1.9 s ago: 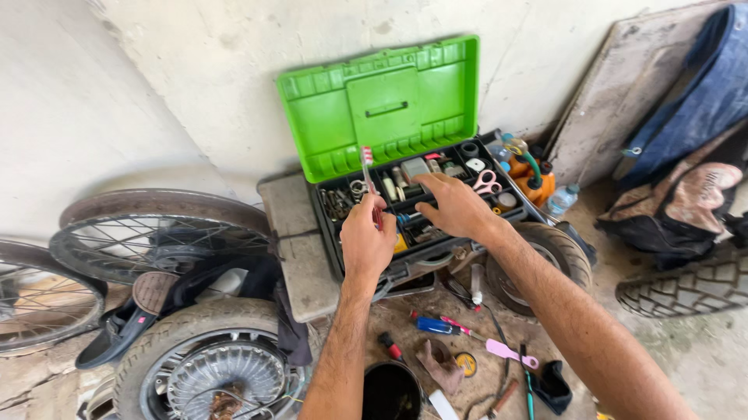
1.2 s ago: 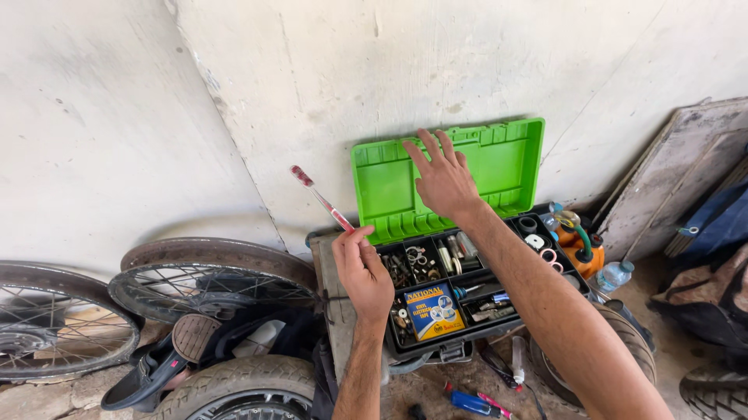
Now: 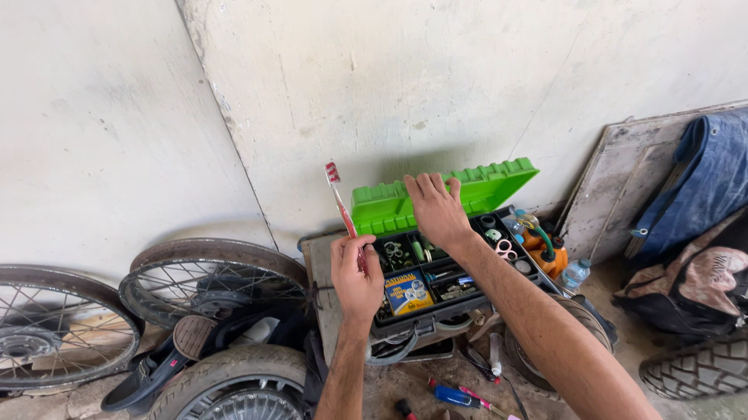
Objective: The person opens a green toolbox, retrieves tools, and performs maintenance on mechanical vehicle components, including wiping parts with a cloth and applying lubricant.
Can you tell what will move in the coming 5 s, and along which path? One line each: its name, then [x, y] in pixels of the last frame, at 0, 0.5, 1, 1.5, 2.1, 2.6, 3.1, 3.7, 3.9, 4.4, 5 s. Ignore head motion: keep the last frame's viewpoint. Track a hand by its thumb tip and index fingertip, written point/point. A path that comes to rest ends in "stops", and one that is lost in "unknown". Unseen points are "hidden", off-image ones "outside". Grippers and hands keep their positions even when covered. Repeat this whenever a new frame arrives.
red and white toothbrush: [346, 215] [360, 245] [396, 259] [393, 259] [508, 292] [506, 302] [537, 297] [575, 298] [535, 309] [538, 312] [556, 311]
toolbox with green lid: [446, 251] [449, 260] [444, 267] stops
left hand: [369, 247]/[371, 238] [385, 282]/[382, 270] [405, 303]/[400, 280] [403, 304]/[397, 280] [497, 363]/[501, 346] [460, 277]/[459, 272] [467, 280]/[460, 276] stops
right hand: [425, 204]/[410, 178] [429, 281]/[422, 247] [432, 317]/[431, 285] [445, 324]/[438, 296] [514, 303]/[499, 299] [511, 303]/[516, 303] [542, 292]/[557, 302] [581, 302]/[584, 313] [539, 314]/[543, 318] [539, 313]/[544, 314] [556, 308]/[561, 317]

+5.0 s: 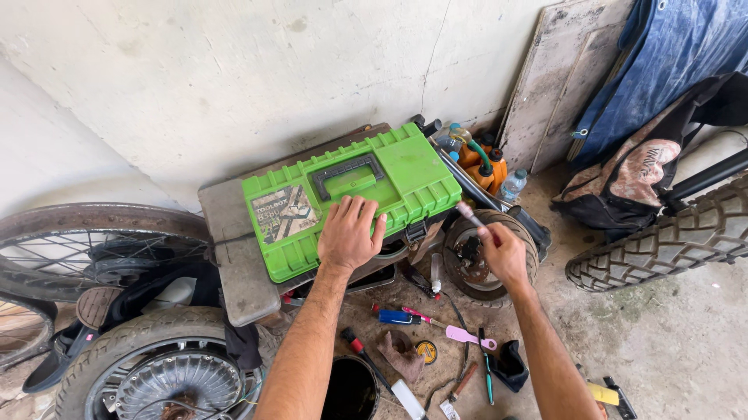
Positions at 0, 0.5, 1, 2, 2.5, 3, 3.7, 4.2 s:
red and white toothbrush: [483, 229] [464, 218] [465, 201] [472, 200] [485, 206] [472, 211] [471, 212] [483, 205]
right hand: [482, 226]/[488, 234] [468, 224]/[472, 221] [469, 204]/[473, 202] [470, 197]/[469, 199] [473, 202]/[477, 207] [471, 208]/[476, 208] [473, 211]/[477, 207] [483, 215]/[486, 214]

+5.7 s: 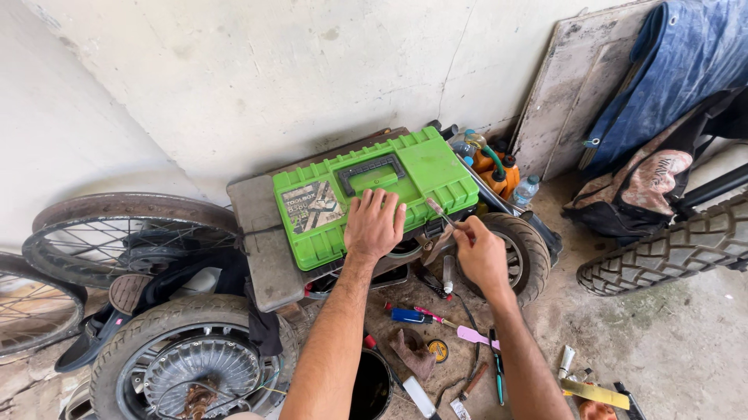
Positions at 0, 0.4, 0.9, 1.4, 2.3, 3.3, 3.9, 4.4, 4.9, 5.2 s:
red and white toothbrush: [453, 226] [463, 219] [454, 225] [440, 231] [433, 247] [417, 252] [424, 251] [423, 255] [412, 257] [406, 258]
left hand: [401, 206]/[391, 201] [401, 206]/[393, 202] [402, 204]/[395, 202] [400, 203]/[395, 202] [400, 204]/[393, 204] [398, 205]/[390, 206] [401, 206]/[391, 204] [400, 206]/[391, 203] [357, 213]/[358, 207] [317, 240]/[301, 224]
right hand: [456, 228]/[460, 225] [464, 222]/[468, 222] [460, 229]/[466, 229] [442, 233]/[446, 234] [431, 258]/[436, 258] [420, 260]/[423, 260] [423, 260]/[426, 259] [422, 262]/[425, 263] [417, 263]/[422, 263] [406, 261]/[411, 262]

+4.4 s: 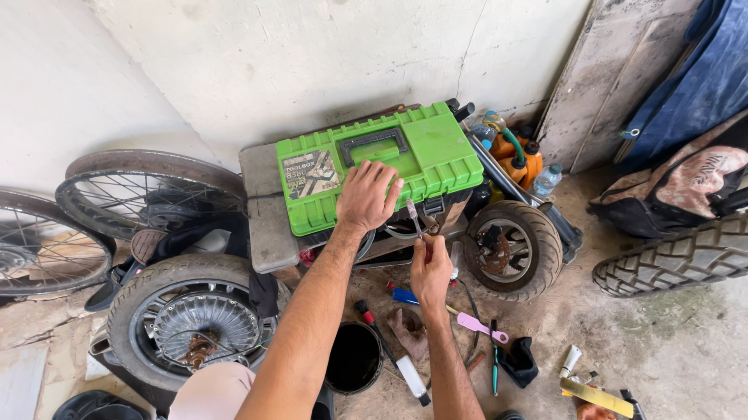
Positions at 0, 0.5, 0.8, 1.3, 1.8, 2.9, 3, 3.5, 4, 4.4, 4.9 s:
red and white toothbrush: [420, 233] [407, 233] [402, 234] [396, 238] [427, 223] [418, 200] [413, 202] [433, 199] [398, 228] [402, 237] [390, 237]
toolbox with green lid: [379, 173] [374, 174] [370, 171] [363, 175] stops
left hand: [399, 180]/[392, 176] [354, 183]/[357, 178] [311, 207]/[295, 190] [310, 215]/[292, 203] [309, 216]/[286, 199] [363, 233]/[354, 202] [361, 231]/[354, 202] [360, 233]/[354, 201] [347, 234]/[335, 193] [347, 236]/[332, 197] [344, 237]/[330, 198]
right hand: [418, 240]/[421, 242] [411, 240]/[417, 241] [401, 238]/[407, 239] [394, 241]/[400, 238] [427, 226]/[426, 220] [417, 201]/[415, 198] [408, 207]/[409, 202] [420, 197]/[423, 200] [395, 232]/[399, 225] [400, 240]/[405, 237] [388, 240]/[394, 238]

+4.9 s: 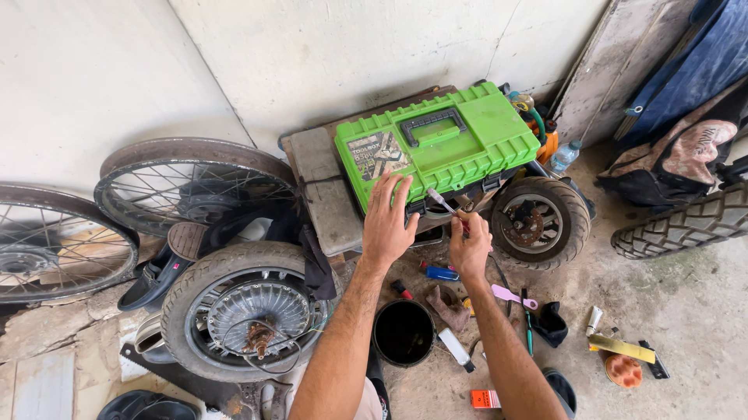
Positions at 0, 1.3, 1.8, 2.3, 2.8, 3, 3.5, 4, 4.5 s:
red and white toothbrush: [455, 215] [451, 220] [433, 224] [429, 232] [414, 235] [419, 232] [412, 232] [399, 239] [398, 227]
left hand: [417, 216]/[408, 178] [409, 217]/[395, 177] [409, 219]/[395, 178] [408, 219]/[394, 176] [402, 222]/[392, 174] [398, 236]/[395, 175] [366, 201]/[357, 173] [357, 195]/[356, 176] [345, 193]/[347, 175]
right hand: [453, 218]/[457, 216] [451, 223]/[456, 222] [435, 229]/[438, 228] [430, 234]/[435, 234] [416, 239]/[420, 236] [417, 236]/[420, 234] [411, 237]/[415, 234] [398, 243]/[402, 239] [393, 228]/[393, 222]

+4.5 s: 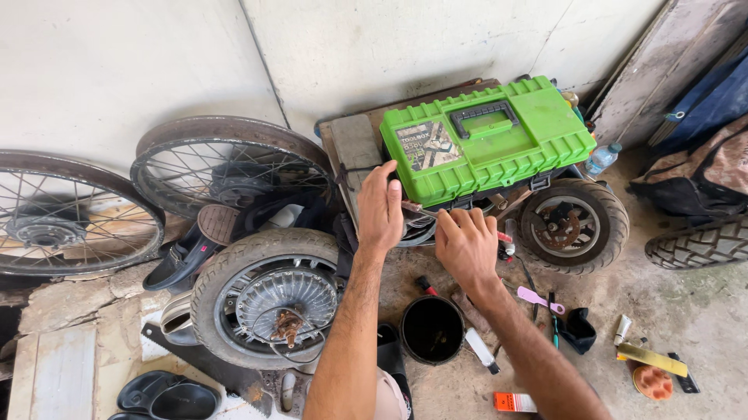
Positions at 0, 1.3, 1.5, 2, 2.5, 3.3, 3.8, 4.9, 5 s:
red and white toothbrush: [446, 220] [406, 169] [417, 197] [427, 220] [456, 200] [471, 210] [461, 198] [476, 181] [472, 183]
left hand: [396, 183]/[397, 165] [367, 189]/[359, 169] [362, 199]/[356, 178] [374, 202]/[371, 180] [404, 207]/[405, 183] [409, 211]/[411, 187] [415, 214]/[414, 190] [428, 213]/[418, 183] [426, 213]/[418, 183]
right hand: [440, 222]/[441, 216] [406, 180]/[410, 177] [427, 211]/[428, 203] [437, 237]/[437, 225] [461, 200]/[464, 197] [463, 205]/[466, 200] [461, 200]/[465, 198] [481, 185]/[483, 183] [475, 183]/[478, 181]

